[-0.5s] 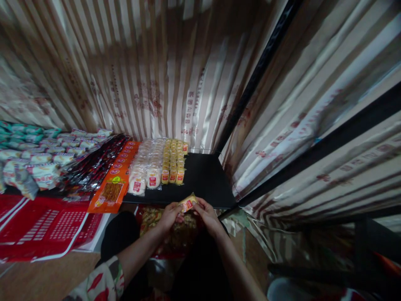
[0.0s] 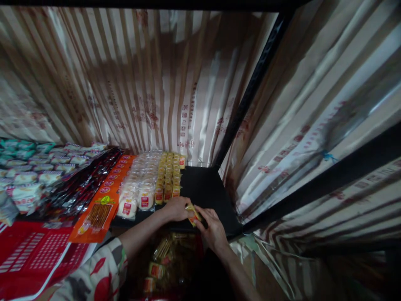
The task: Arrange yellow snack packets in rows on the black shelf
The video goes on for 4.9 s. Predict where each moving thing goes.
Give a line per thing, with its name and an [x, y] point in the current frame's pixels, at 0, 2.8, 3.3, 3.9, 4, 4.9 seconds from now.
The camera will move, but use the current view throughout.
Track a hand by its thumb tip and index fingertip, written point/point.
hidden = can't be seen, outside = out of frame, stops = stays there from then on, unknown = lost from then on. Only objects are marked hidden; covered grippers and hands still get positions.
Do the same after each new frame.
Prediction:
yellow snack packet: [193, 214] [182, 164] stops
left hand: [193, 213]/[191, 211] [203, 229]/[198, 209] [163, 258]/[163, 248] [150, 260]/[155, 252] [149, 259]/[154, 252] [166, 253]/[173, 236]
right hand: [197, 221]/[194, 207] [195, 208]/[193, 201] [166, 252]/[158, 246] [163, 243]/[161, 233] [163, 241]/[160, 235] [186, 243]/[190, 233]

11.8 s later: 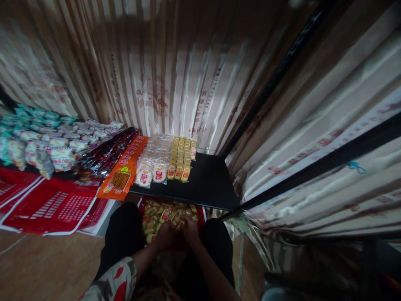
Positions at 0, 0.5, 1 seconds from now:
yellow snack packet: [178, 226] [182, 217] [188, 213]
left hand: [172, 229]/[175, 232] [176, 222]/[177, 215] [180, 214]/[189, 207]
right hand: [185, 225]/[179, 219] [191, 217]/[190, 215] [195, 218]/[197, 208]

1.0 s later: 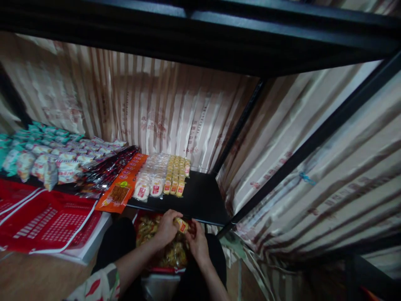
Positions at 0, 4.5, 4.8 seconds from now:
yellow snack packet: [182, 225] [187, 173] [187, 173]
left hand: [174, 225]/[182, 218] [184, 233]/[187, 227] unknown
right hand: [188, 230]/[189, 220] [183, 224]/[181, 222] [178, 224]/[175, 222]

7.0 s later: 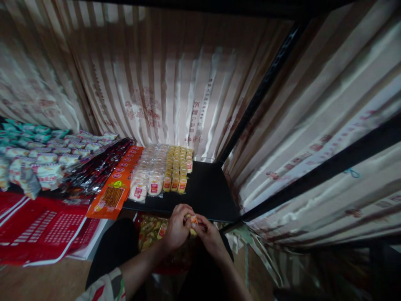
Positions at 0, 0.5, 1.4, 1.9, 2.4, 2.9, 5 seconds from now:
yellow snack packet: [192, 222] [201, 185] [191, 168] [190, 168] stops
left hand: [188, 219]/[194, 218] [202, 198]/[204, 191] [196, 179]/[196, 177] [195, 178]/[193, 175] [196, 180]/[193, 175] [197, 203]/[194, 194] unknown
right hand: [192, 223]/[190, 217] [202, 190]/[203, 188] [192, 172]/[192, 170] [191, 172]/[191, 170] [193, 174]/[192, 171] [196, 190]/[195, 185] [184, 226]/[179, 222]

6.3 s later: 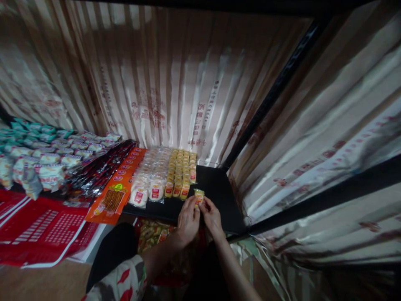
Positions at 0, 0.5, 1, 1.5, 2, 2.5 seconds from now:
yellow snack packet: [199, 198] [195, 179] stops
left hand: [196, 209]/[198, 199] [201, 196]/[196, 187] [199, 193]/[195, 185] stops
right hand: [200, 204]/[200, 197] [197, 185]/[197, 180] [196, 183]/[196, 178] [194, 181]/[194, 176] [194, 181]/[196, 179] [194, 181]/[194, 179]

